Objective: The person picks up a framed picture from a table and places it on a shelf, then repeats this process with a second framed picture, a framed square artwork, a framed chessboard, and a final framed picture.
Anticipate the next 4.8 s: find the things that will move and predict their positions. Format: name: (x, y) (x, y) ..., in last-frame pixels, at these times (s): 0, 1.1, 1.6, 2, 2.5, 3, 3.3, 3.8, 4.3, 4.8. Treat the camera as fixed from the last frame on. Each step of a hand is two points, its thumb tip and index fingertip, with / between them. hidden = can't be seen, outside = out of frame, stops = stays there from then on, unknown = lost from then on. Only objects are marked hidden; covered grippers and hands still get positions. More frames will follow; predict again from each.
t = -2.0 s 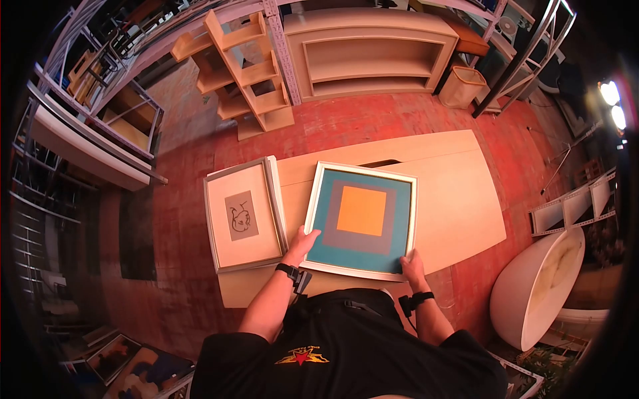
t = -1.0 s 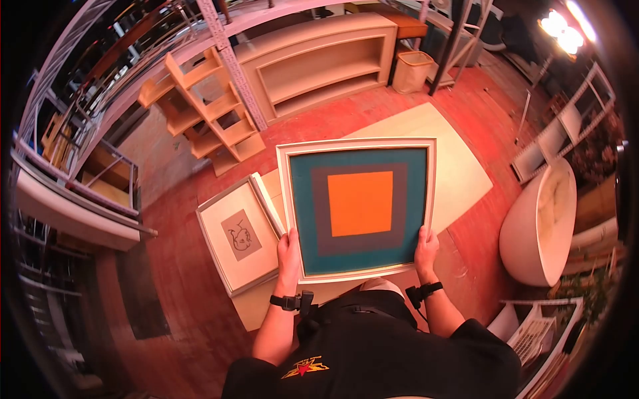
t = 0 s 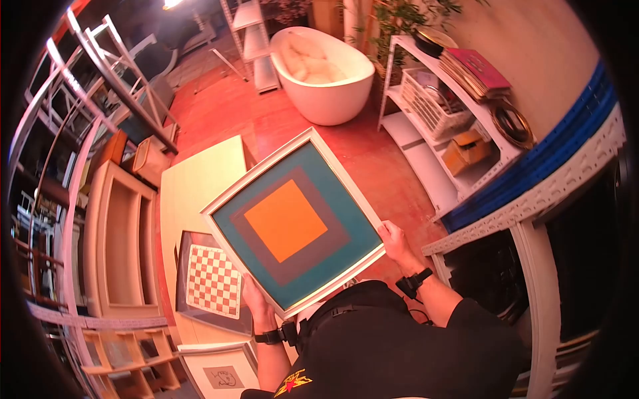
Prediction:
white-framed orange and teal square artwork: (290, 223) (450, 281) (512, 293) (507, 321) (481, 352) (479, 394) outside outside (497, 386) (493, 356)
left hand: (244, 276)/(255, 270) (360, 272)/(370, 278) (456, 276)/(451, 282) (452, 303)/(451, 291) (445, 332)/(448, 321) (458, 375)/(462, 368) (453, 395)/(460, 389) (473, 380)/(475, 376) (483, 355)/(482, 349) (458, 375)/(456, 371)
right hand: (379, 227)/(378, 227) (467, 324)/(462, 325) (494, 338)/(488, 336) (479, 351)/(472, 348) (465, 387)/(450, 374) outside outside outside (491, 393)/(491, 391) (498, 355)/(503, 353)

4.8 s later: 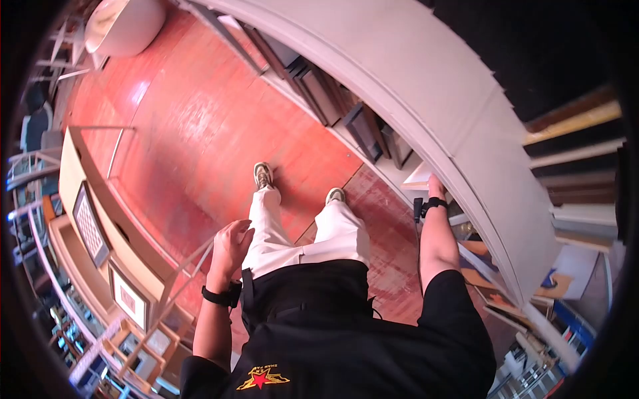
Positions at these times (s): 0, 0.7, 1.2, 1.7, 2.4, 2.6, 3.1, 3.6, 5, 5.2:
white-framed orange and teal square artwork: (419, 178) (405, 138) stops
framed chessboard: (91, 224) (91, 224) (91, 224) (91, 224) (91, 224) (91, 224) (89, 229) (97, 226) (77, 167) (76, 147)
left hand: (252, 231)/(248, 224) (234, 249)/(230, 244) (163, 225)/(164, 220) (116, 227)/(119, 225) (105, 226)/(109, 229) (100, 232)/(104, 235) (102, 249)/(108, 258) (101, 248)/(105, 257) (63, 211)/(68, 212) (51, 196)/(54, 198)
right hand: (431, 175)/(442, 170) (389, 152)/(396, 147) (281, 161)/(283, 153) (190, 134)/(193, 123) (121, 114)/(125, 108) (115, 132)/(119, 127) (79, 170)/(80, 165) (86, 176)/(88, 168) (93, 123)/(103, 122) (105, 108)/(118, 108)

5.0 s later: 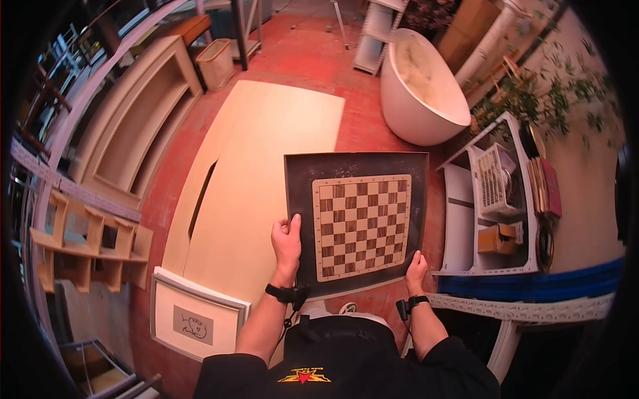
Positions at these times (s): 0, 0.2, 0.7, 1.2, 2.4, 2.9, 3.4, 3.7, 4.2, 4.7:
framed chessboard: (360, 225) (398, 241) (438, 305) (424, 335) outside outside outside outside outside outside
left hand: (297, 218)/(293, 223) (358, 237)/(347, 235) (433, 317)/(438, 308) (425, 348)/(434, 343) (374, 395)/(385, 384) outside outside outside/(404, 395) outside outside
right hand: (418, 251)/(413, 258) (433, 268)/(425, 270) (457, 304)/(445, 304) (461, 340)/(445, 339) outside outside outside outside outside outside

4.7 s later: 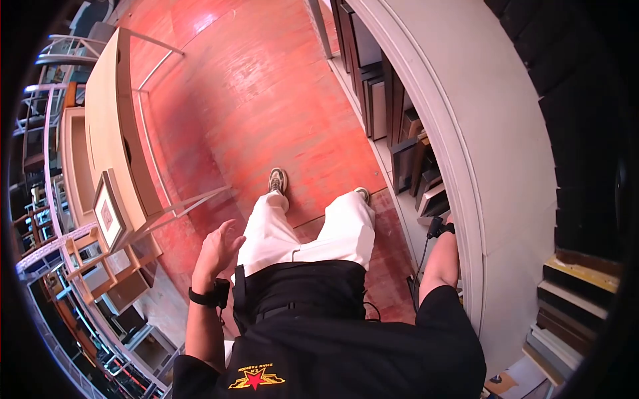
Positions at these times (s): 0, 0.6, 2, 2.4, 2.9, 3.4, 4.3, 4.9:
left hand: (242, 239)/(233, 222) (233, 236)/(224, 220) (128, 229)/(138, 233) (121, 219)/(139, 228) (134, 228)/(146, 229) stops
right hand: (454, 206)/(463, 207) (448, 190)/(454, 190) (196, 150)/(200, 136) (180, 150)/(188, 134) (181, 150)/(191, 133) (170, 142)/(180, 125) stops

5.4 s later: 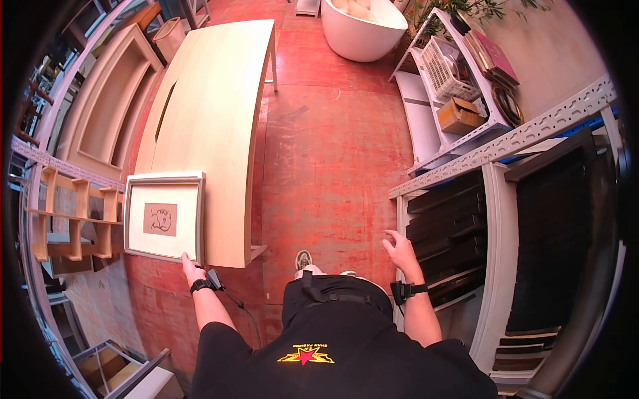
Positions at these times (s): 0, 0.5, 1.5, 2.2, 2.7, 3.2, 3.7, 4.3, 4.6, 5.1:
stacked frames with line sketch: (163, 218) (163, 219) (163, 217) (162, 218) (162, 218) (163, 218) (158, 217) (153, 215) (169, 225) (177, 225)
left hand: (181, 251)/(189, 251) (183, 250)/(191, 251) (185, 249)/(190, 252) (184, 249)/(188, 259) (183, 252)/(187, 262) (184, 256)/(187, 266) (188, 257)/(187, 269) (188, 256)/(188, 259) (201, 273)/(202, 275) (170, 253)/(179, 252)
right hand: (384, 240)/(388, 231) (384, 244)/(387, 234) (378, 252)/(381, 242) (371, 248)/(374, 238) (358, 223)/(361, 213) (319, 188)/(318, 180) (203, 162)/(207, 152) (192, 183)/(199, 177) (222, 203)/(232, 197) (228, 211)/(240, 199)

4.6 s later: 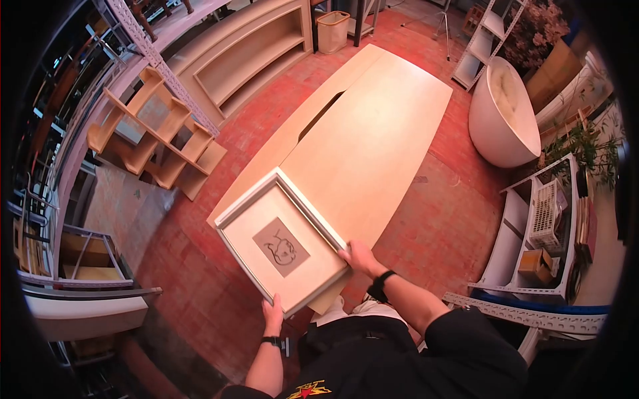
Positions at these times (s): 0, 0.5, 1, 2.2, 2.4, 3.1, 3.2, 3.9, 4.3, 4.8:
stacked frames with line sketch: (282, 244) (289, 249) (316, 245) (391, 379) (396, 393) outside outside outside outside outside
left hand: (275, 293)/(271, 291) (254, 256)/(261, 258) (283, 259)/(272, 249) (376, 387)/(396, 380) (376, 395)/(398, 394) outside outside outside (362, 394)/(366, 386) (366, 396)/(367, 388)
right hand: (340, 251)/(349, 248) (341, 261)/(353, 253) (368, 256)/(368, 252) (434, 390)/(421, 384) outside outside outside outside outside outside

